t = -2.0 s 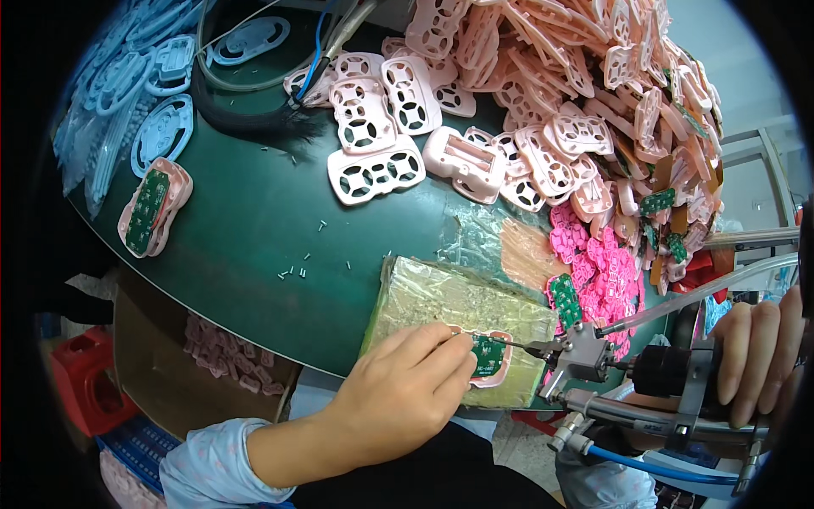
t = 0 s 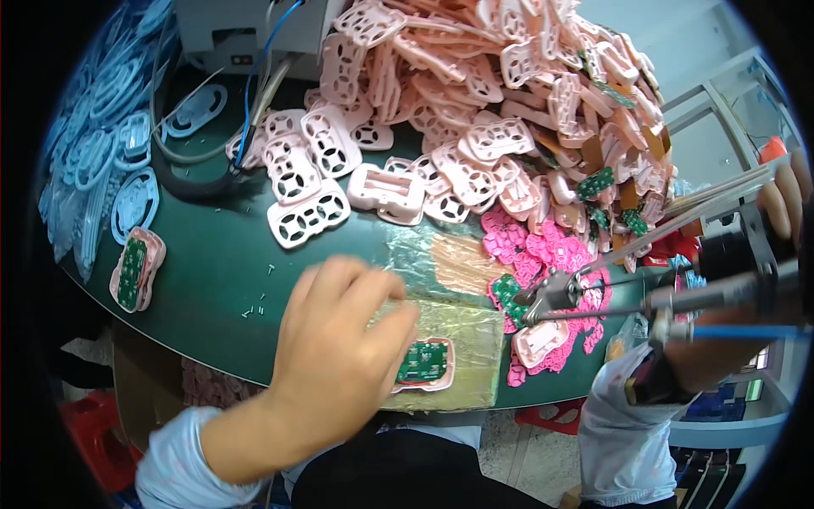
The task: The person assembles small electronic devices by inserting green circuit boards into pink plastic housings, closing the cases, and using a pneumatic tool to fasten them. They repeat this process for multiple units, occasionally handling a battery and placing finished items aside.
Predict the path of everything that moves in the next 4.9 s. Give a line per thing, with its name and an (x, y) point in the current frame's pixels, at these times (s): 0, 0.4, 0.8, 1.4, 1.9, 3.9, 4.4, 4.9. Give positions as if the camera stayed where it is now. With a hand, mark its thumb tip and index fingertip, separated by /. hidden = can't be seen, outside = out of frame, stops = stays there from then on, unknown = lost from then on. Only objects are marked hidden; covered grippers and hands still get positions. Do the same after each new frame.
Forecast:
pneumatic screwdriver: (721, 257) (719, 175) (716, 158) (718, 141) stops
magenta button insert: hidden hidden hidden (473, 288) (497, 300) (497, 342) (477, 362) (470, 341)
pink perforated front cover: (309, 214) (309, 214) (309, 214) (309, 214) hidden (395, 275) (455, 349) (467, 328)
left hand: (414, 338)/(412, 319) (482, 255)/(477, 253) (486, 253)/(491, 243) (430, 294)/(432, 279) (353, 225)/(367, 179) (349, 274)/(368, 281) (442, 399)/(447, 342) (402, 332)/(433, 304)

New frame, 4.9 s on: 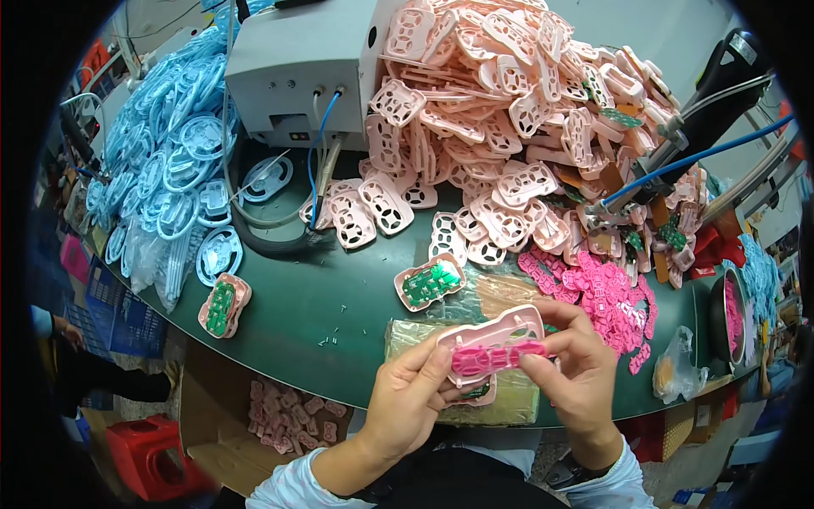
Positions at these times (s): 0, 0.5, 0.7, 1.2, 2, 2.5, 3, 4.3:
pink housing with green circuit board: (471, 393) (471, 393) (471, 393) (471, 393) (468, 374) (473, 372) (468, 390) (471, 383)
magenta button insert: (497, 356) (484, 364) (482, 367) (480, 361) (495, 392) (481, 390) (474, 411) (472, 367)
pink perforated front cover: (491, 344) (484, 352) (484, 355) (480, 354) (489, 396) (475, 391) (471, 401) (472, 372)
left hand: (441, 349)/(469, 329) (462, 376)/(462, 341) (459, 374)/(460, 342) (455, 358)/(460, 328) (458, 423)/(455, 362) (463, 412)/(453, 370) (448, 423)/(449, 387) (450, 403)/(456, 369)
right hand: (523, 364)/(534, 353) (510, 360)/(514, 333) (511, 364)/(516, 341) (520, 379)/(517, 359) (524, 380)/(534, 361) (508, 387)/(522, 357) (502, 403)/(492, 370) (492, 390)/(492, 364)

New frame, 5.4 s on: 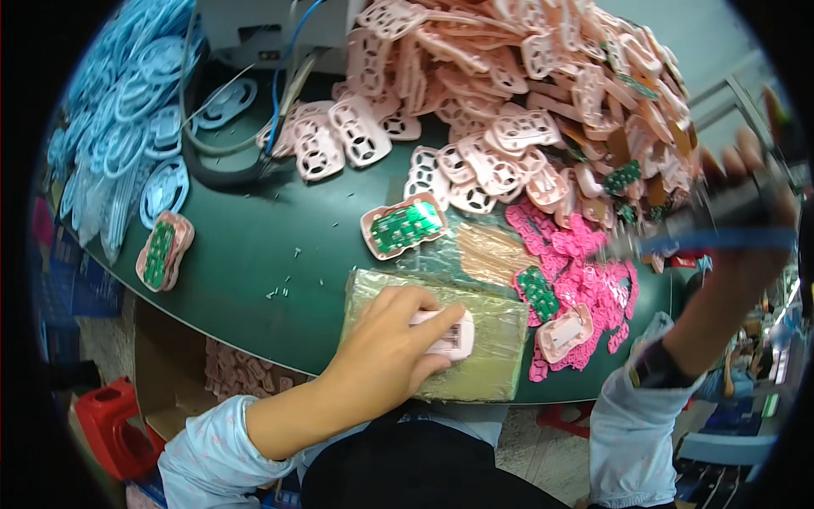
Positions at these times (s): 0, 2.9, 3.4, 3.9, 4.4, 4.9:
pneumatic screwdriver: (725, 210) hidden (413, 469) (707, 312) (788, 153) (788, 153)
pink housing with green circuit board: (439, 333) (450, 338) (454, 339) (445, 352) (468, 402) hidden
left hand: (440, 364)/(452, 313) (482, 388)/(494, 340) (495, 393)/(503, 341) (430, 391)/(461, 349) (418, 444)/(440, 384) (296, 423)/(280, 344)

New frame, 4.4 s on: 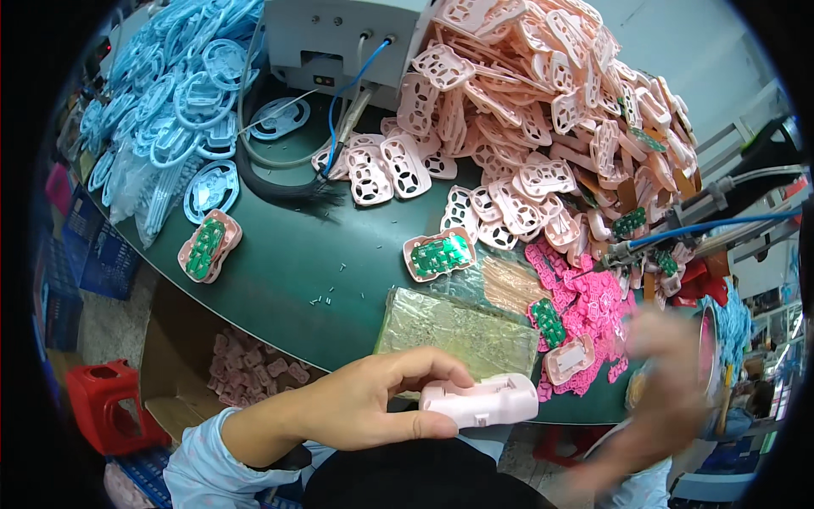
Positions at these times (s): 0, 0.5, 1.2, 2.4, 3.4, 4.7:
pink housing with green circuit board: (440, 255) (440, 255) (444, 353) (452, 368) (469, 371) (491, 385)
left hand: (437, 433)/(456, 385) (327, 415)/(317, 345) (418, 358)/(436, 339) (438, 387)/(449, 357) (411, 411)/(413, 323) (441, 229)/(408, 208)
right hand: (629, 399)/(648, 344) (468, 277)/(451, 218) (504, 338)/(478, 301) (492, 385)/(475, 357) (485, 358)/(481, 348) (563, 352)/(573, 341)

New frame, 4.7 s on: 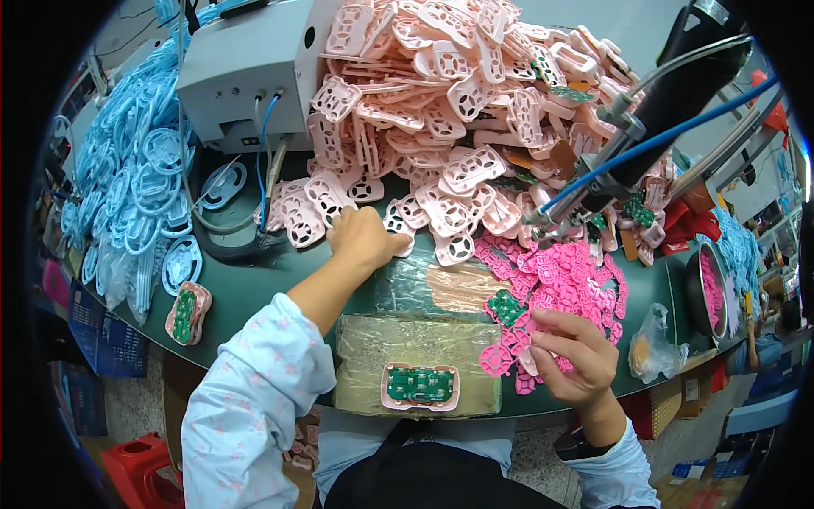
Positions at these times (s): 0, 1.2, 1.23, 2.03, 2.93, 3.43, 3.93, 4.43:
pink housing with green circuit board: (420, 387) (420, 387) (420, 387) hidden (403, 378) (418, 395) (426, 380) (434, 384)
magenta button insert: (509, 346) (464, 324) (464, 322) (435, 353) (445, 394) (442, 323) (458, 398) (449, 406)
pink perforated front cover: (398, 227) (440, 327) (441, 327) (433, 364) (438, 389) (432, 324) (455, 403) (445, 405)
left hand: (401, 244)/(367, 231) (443, 367)/(438, 307) (448, 370)/(441, 309) (418, 366)/(433, 329) (417, 396)/(423, 367) (423, 368)/(430, 335) (416, 424)/(414, 367) (428, 433)/(416, 379)
right hand: (532, 347)/(537, 334) (495, 305)/(501, 283) (497, 305)/(504, 286) (500, 366)/(491, 311) (472, 386)/(475, 373) (466, 344)/(464, 331) (483, 398)/(485, 390) (475, 401)/(478, 388)

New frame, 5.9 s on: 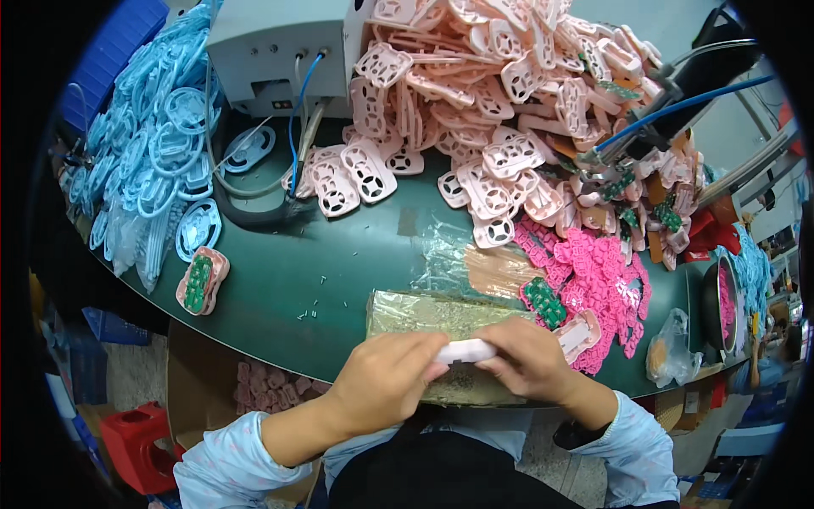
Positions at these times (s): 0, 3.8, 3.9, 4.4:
pneumatic screwdriver: (687, 92) (520, 420) (487, 425) (528, 403)
pink housing with green circuit board: (463, 355) (454, 348) (454, 349) (447, 345)
left hand: (443, 367)/(446, 338) (497, 388)/(495, 341) (498, 386)/(494, 338) (501, 399)/(500, 357)

